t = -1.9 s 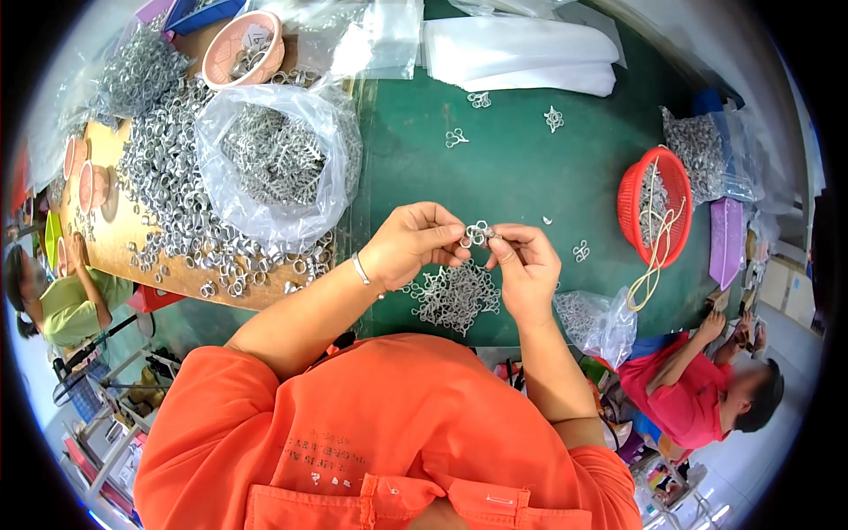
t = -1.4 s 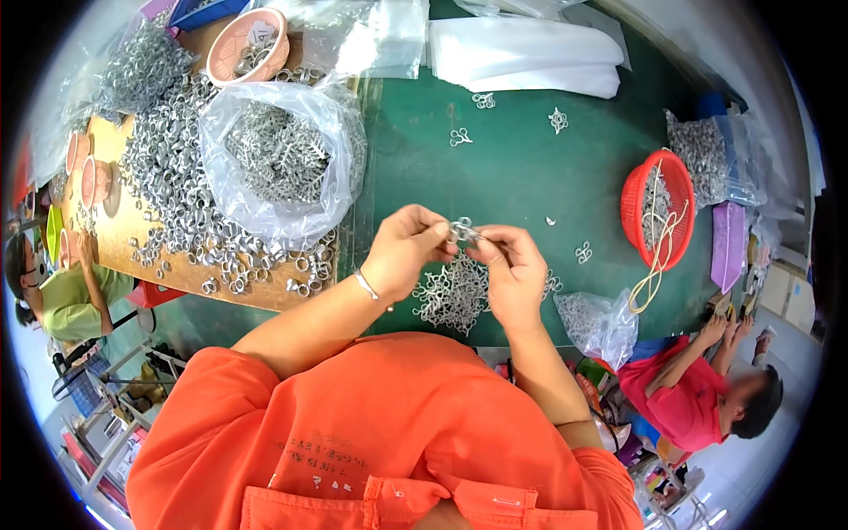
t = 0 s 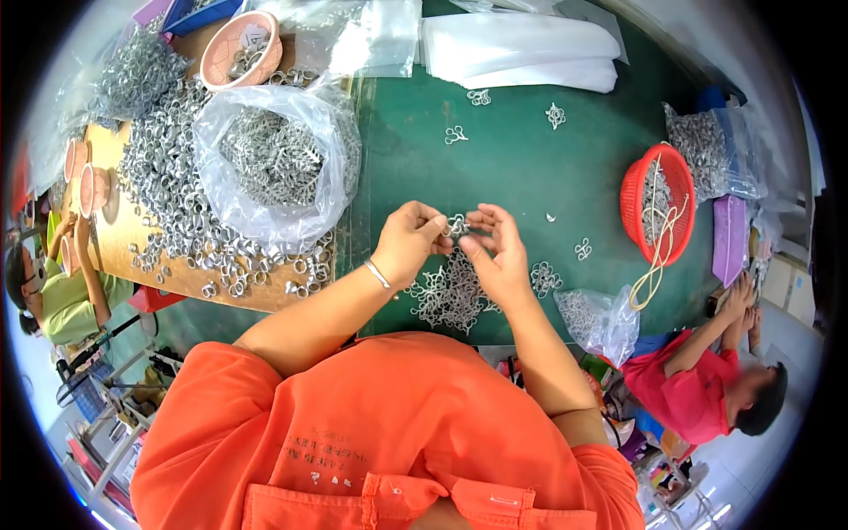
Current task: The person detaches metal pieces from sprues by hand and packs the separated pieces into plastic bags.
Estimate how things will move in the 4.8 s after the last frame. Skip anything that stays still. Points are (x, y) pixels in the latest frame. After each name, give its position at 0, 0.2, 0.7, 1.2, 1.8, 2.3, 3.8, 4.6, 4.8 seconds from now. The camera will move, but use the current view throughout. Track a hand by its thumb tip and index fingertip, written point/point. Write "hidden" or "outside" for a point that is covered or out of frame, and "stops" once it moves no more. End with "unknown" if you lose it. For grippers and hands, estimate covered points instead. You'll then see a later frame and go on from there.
metal ring cluster on sprue: (456, 227) (457, 241) (462, 251) (470, 265) (474, 283) (510, 273) hidden hidden hidden
small metal ring cluster: (478, 97) (478, 97) (478, 97) (478, 97) (478, 97) (478, 97) (479, 117) hidden hidden
left hand: (445, 222)/(444, 224) (442, 225)/(444, 230) (447, 231)/(451, 240) (465, 251)/(459, 270) (468, 267)/(457, 291) (465, 262)/(461, 281) (428, 261)/(432, 253) (440, 266)/(447, 258) (438, 259)/(443, 248)
right hand: (468, 233)/(476, 217) (458, 252)/(458, 232) (466, 258)/(460, 262) (475, 268)/(480, 280) (479, 289)/(488, 285) (499, 275)/(504, 270) (478, 125)/(478, 112) (532, 155)/(536, 139) (549, 122)/(560, 112)

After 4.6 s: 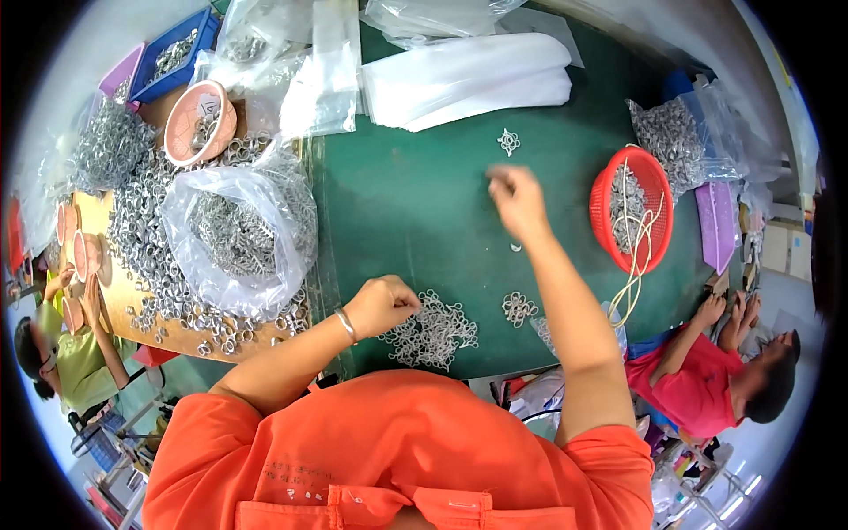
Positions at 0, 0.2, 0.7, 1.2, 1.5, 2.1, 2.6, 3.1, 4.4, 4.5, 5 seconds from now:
star-shaped metal ring cluster: (509, 142) (503, 146) (435, 266) (413, 263) hidden hidden hidden hidden hidden hidden hidden
pile of metal sprue pieces: (431, 331) (431, 331) (431, 331) (431, 331) (431, 331) (445, 340) (412, 316) (393, 315) (385, 317) (393, 316) (404, 299)
left hand: (411, 309)/(417, 301) (408, 303)/(412, 292) (429, 261)/(429, 246) (403, 253)/(410, 250) (437, 274)/(445, 250) (411, 368)/(453, 306) (401, 350)/(421, 287) (391, 324)/(387, 295) (387, 248)/(384, 247) (380, 255)/(385, 252) (393, 237)/(397, 227)
right hand: (491, 186)/(494, 167) (506, 147)/(516, 134) (444, 268)/(442, 266) (478, 228)/(483, 223) (519, 291)/(520, 288) (456, 373)/(473, 315) (423, 337)/(440, 279) (348, 118)/(341, 104) (393, 330)/(379, 304) (406, 324)/(394, 308) (416, 271)/(412, 245)

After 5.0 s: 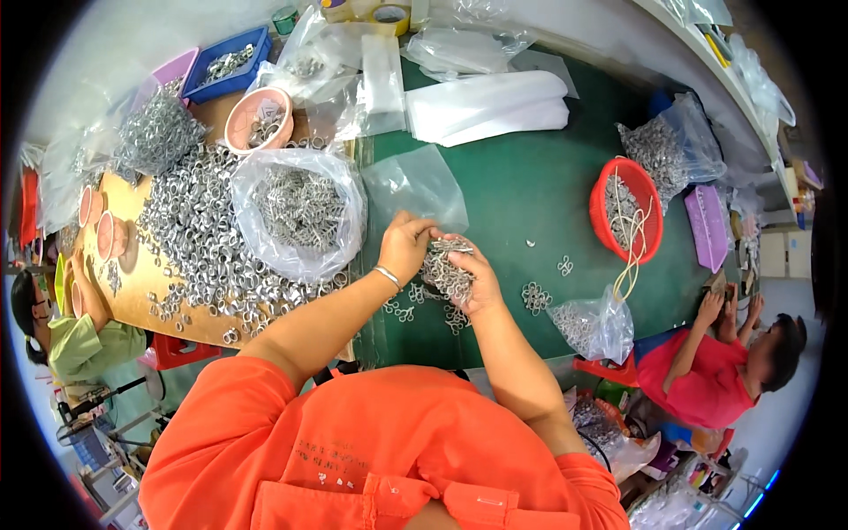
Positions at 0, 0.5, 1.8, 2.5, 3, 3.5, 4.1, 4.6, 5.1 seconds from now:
pile of metal sprue pieces: (447, 268) (465, 229) (430, 202) (437, 198) (436, 190) (442, 202) (434, 204) (434, 203) (427, 196)
clear plastic bag: (415, 191) (424, 172) (449, 203) (445, 201) (437, 186) (442, 199) (444, 203) (443, 199) (435, 193)
left hand: (429, 231)/(432, 223) (443, 230)/(453, 205) (396, 178)/(404, 166) (409, 178)/(409, 163) (499, 225)/(512, 219) (390, 358)/(400, 296) (418, 316)/(422, 300) (417, 303)/(416, 291) (494, 232)/(503, 225)
right hand: (452, 254)/(447, 235) (477, 205)/(465, 204) (402, 303)/(404, 283) (499, 217)/(494, 213) (451, 307)/(453, 292) (489, 206)/(482, 207) (469, 320)/(480, 302) (494, 233)/(492, 220) (493, 222)/(497, 225)

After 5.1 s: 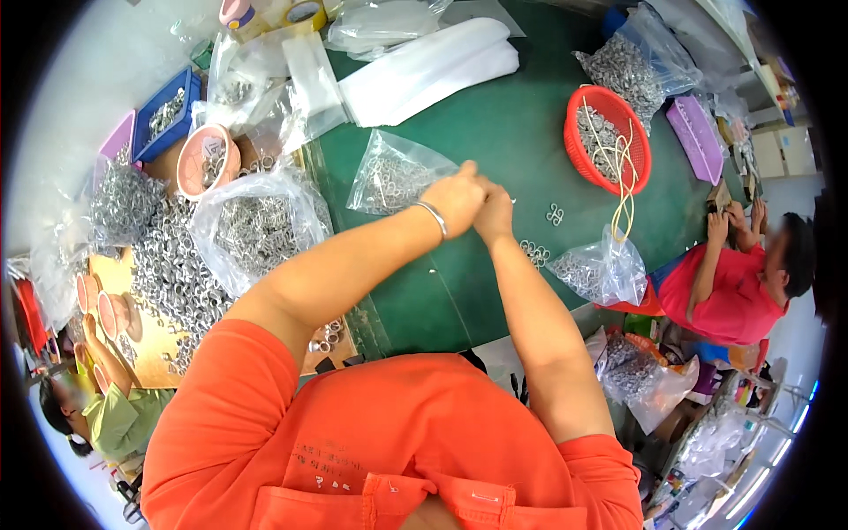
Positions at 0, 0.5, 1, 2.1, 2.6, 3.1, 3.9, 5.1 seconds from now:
pile of metal sprue pieces: (392, 182) (420, 137) hidden (397, 166) stops
clear plastic bag: (400, 176) (423, 137) (373, 129) (401, 170) stops
crumpled clear plastic bag: (602, 270) (602, 270) (596, 268) (410, 318) (445, 315) (445, 315) (445, 315) (463, 275)
left hand: (468, 201)/(476, 190) (384, 147)/(396, 141) (349, 122)/(356, 114) (382, 346)/(381, 341) (396, 313)/(388, 303) (375, 291)/(393, 289) (248, 203)/(252, 221) (398, 290)/(392, 317)
right hand: (467, 189)/(473, 191) (483, 149)/(478, 151) (609, 277)/(626, 267) (428, 269)/(427, 263) (504, 196)/(505, 194) (447, 272)/(440, 259) (513, 341)/(521, 306) (498, 285)/(506, 242)

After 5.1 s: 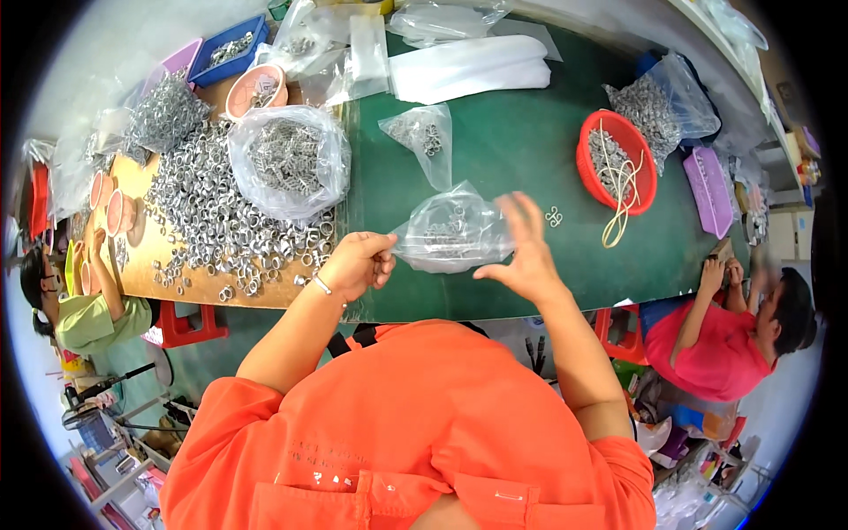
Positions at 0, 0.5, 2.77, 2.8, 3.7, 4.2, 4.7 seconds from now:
crumpled clear plastic bag: (453, 232) (535, 166) (531, 138) stops
small clear plastic bag: hidden hidden (539, 281) (535, 282) (514, 312) (527, 268) (517, 285)
small pile of metal rings: (522, 245) (522, 245) (522, 245) (522, 245) (547, 245) (561, 244) hidden
left hand: (392, 232)/(379, 254) (358, 233)/(359, 248) (517, 263)/(514, 250) (518, 265)/(515, 249) (469, 317)/(477, 314) (497, 292)/(498, 288) (492, 305)/(492, 292)
right hand: (485, 254)/(500, 214) (563, 190)/(560, 192) (563, 292)/(564, 286) (563, 292)/(569, 285) (512, 236)/(520, 232) (567, 225)/(560, 228) (527, 255)/(541, 246)

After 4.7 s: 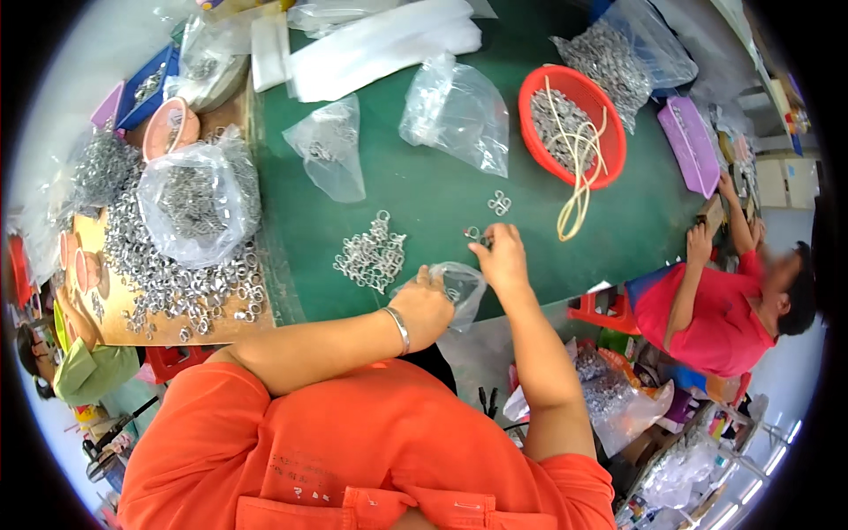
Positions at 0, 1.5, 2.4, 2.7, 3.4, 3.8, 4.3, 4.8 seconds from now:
small clear plastic bag: (457, 293) (459, 263) stops
bunch of metal ring sprues: (370, 253) (376, 247) (377, 246) (375, 245) (352, 249) stops
small metal ring sprue: hidden hidden (413, 239) (412, 241) (411, 255) (407, 283) (408, 290) (403, 249)
left hand: (435, 316)/(436, 299) (359, 255)/(347, 241) (367, 268)/(368, 256) (367, 271)/(364, 262) (396, 260)/(392, 252) (371, 304)/(372, 295) (377, 310)/(376, 295) (375, 294)/(374, 287)
right hand: (475, 248)/(490, 235) (406, 261)/(406, 245) (505, 201)/(510, 195) (418, 242)/(420, 231) (427, 258)/(427, 247) (415, 284)/(415, 278) (410, 287)/(415, 278) (406, 251)/(413, 242)

